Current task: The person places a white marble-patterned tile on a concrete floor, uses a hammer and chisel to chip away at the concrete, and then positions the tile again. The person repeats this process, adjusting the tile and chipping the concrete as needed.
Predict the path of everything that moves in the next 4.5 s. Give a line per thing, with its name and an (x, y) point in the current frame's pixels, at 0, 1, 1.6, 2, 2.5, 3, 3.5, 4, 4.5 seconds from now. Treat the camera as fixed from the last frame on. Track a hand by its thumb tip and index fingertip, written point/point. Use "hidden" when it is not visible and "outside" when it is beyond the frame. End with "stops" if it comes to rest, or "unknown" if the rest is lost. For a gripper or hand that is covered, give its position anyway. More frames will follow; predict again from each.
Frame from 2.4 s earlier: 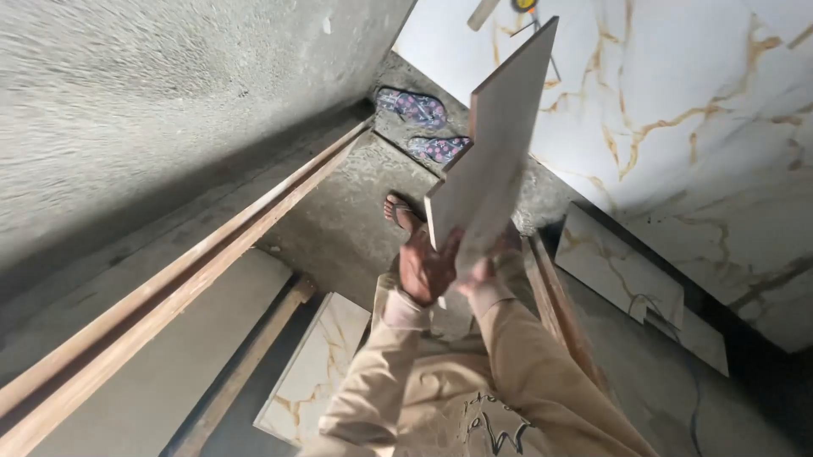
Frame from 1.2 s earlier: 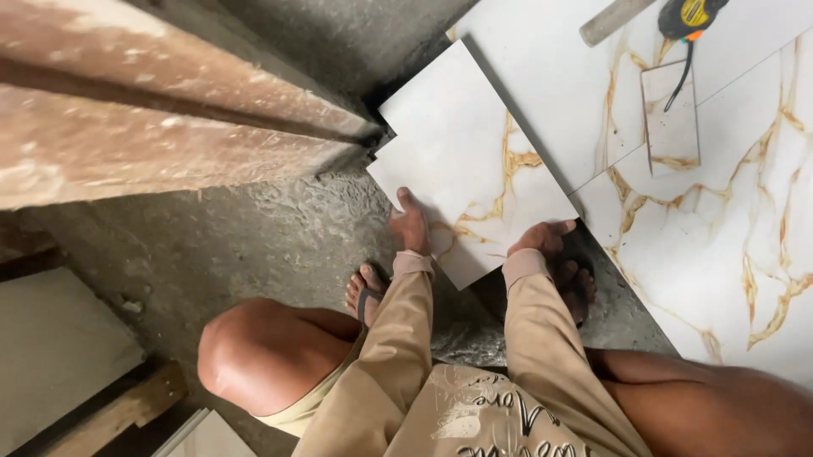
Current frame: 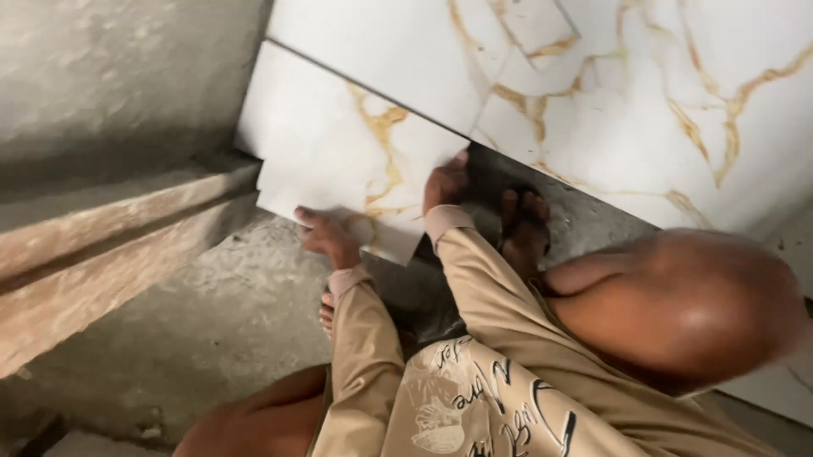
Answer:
left hand: (336, 212)/(308, 206) (298, 201)/(318, 206) stops
right hand: (457, 147)/(465, 161) (453, 153)/(448, 162) (454, 141)/(451, 152) (450, 143)/(455, 152) (447, 147)/(449, 146) (449, 145)/(450, 150) (452, 145)/(446, 149) (453, 145)/(450, 151) (451, 120)/(459, 131)

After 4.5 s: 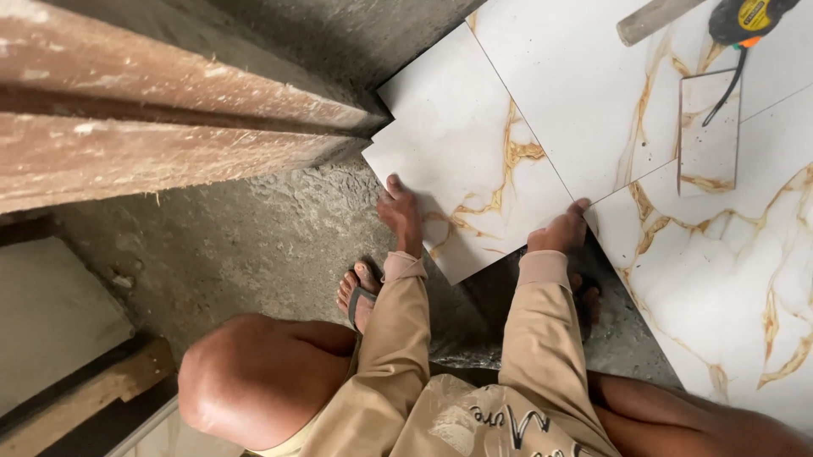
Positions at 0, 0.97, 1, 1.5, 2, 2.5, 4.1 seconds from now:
right hand: (582, 199)/(574, 209) (571, 196)/(571, 216) (569, 196)/(570, 216) (562, 195)/(567, 219) (566, 194)/(567, 213) (583, 216)/(584, 228) (591, 202)/(568, 196)

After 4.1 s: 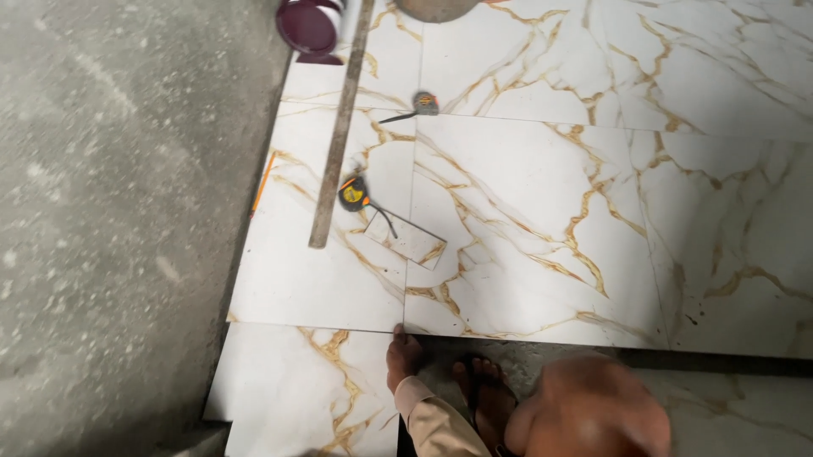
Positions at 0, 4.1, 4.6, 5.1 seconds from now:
notched white marble-patterned tile: (307, 391) hidden (313, 344) (315, 376)

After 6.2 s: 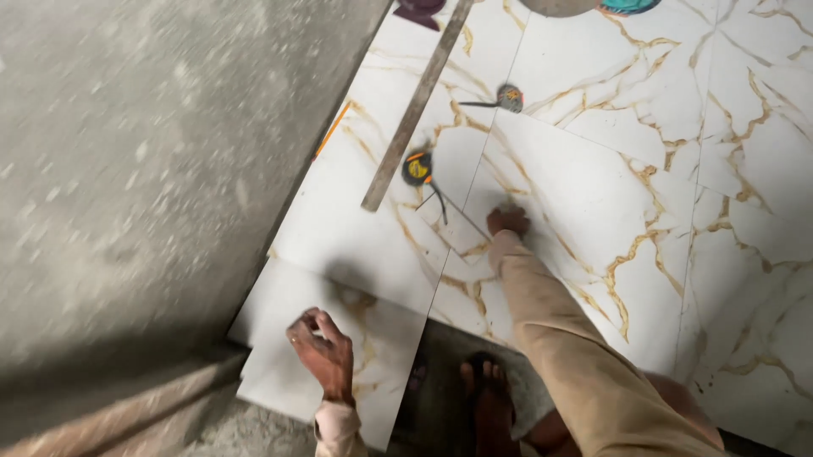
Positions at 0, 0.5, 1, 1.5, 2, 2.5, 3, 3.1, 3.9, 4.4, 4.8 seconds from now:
metal claw hammer: hidden hidden hidden outside outside (569, 0) (525, 33) stops
square mortar bucket with trowel: (559, 6) (559, 6) (559, 6) (559, 6) (559, 6) (559, 6) (559, 6) (559, 6) outside outside outside
left hand: (319, 317)/(322, 318) (369, 229)/(368, 225) outside outside outside (524, 32)/(529, 21) (479, 54)/(489, 47) (478, 54)/(487, 49) outside outside (602, 37)/(595, 37)
right hand: (496, 207)/(516, 213) (560, 122)/(579, 114) (588, 89)/(603, 86) (591, 86)/(608, 77) stops

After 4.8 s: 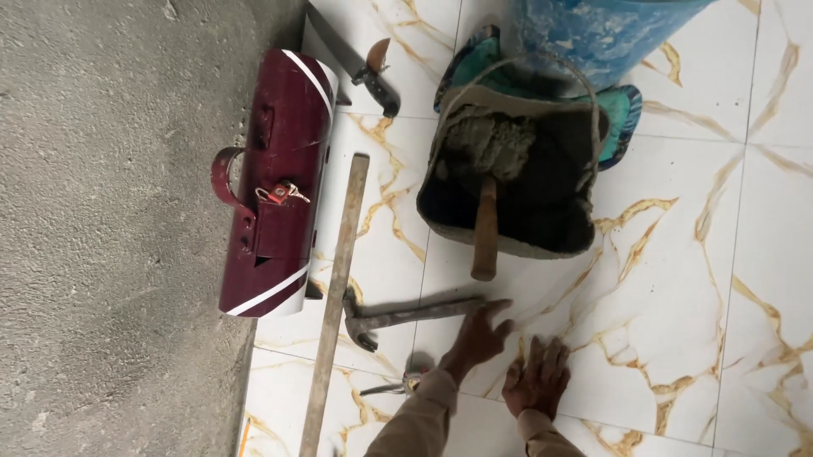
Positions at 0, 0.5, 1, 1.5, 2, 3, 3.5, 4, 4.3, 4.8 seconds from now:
metal claw hammer: (406, 316) (406, 316) (406, 316) (406, 316) (406, 316) (377, 338) outside outside outside outside
long dark nail used as a chisel: hidden hidden hidden hidden hidden (383, 374) outside outside outside outside
left hand: (507, 320)/(507, 297) (392, 303)/(389, 309) (359, 253)/(362, 262) (483, 35)/(483, 23) (388, 157)/(377, 149) (362, 374)/(367, 371) outside outside outside outside

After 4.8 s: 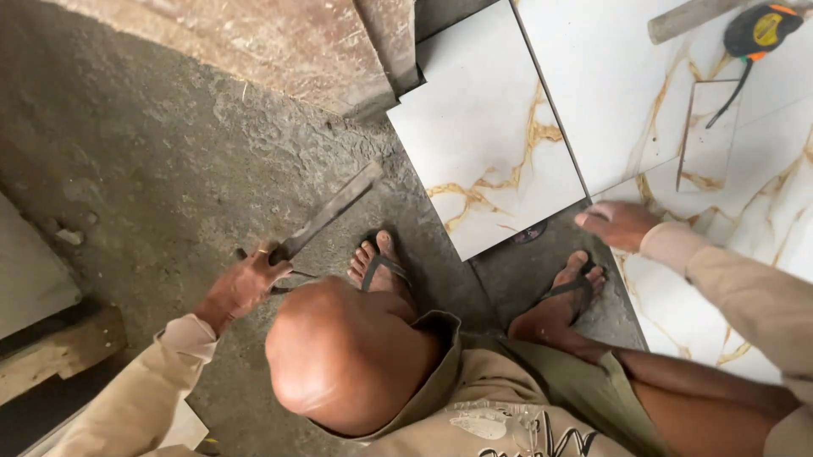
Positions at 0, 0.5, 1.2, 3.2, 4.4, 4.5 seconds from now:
notched white marble-patterned tile: (485, 133) (485, 133) (489, 140) (635, 101) stops
metal claw hammer: (309, 231) (323, 210) (323, 210) (323, 210) (315, 213) (317, 213)
long dark nail used as a chisel: (302, 273) (347, 221) (426, 128) (572, 104) (430, 99) (426, 98)
left hand: (286, 280)/(287, 268) (367, 197)/(367, 199) (430, 139)/(437, 149) (550, 119)/(554, 123) (309, 201)/(324, 222) (311, 204)/(320, 223)
right hand: (571, 215)/(584, 214) (587, 200)/(583, 215) (553, 202)/(559, 205) (697, 178)/(707, 201) (415, 94)/(414, 88) (410, 96)/(411, 88)

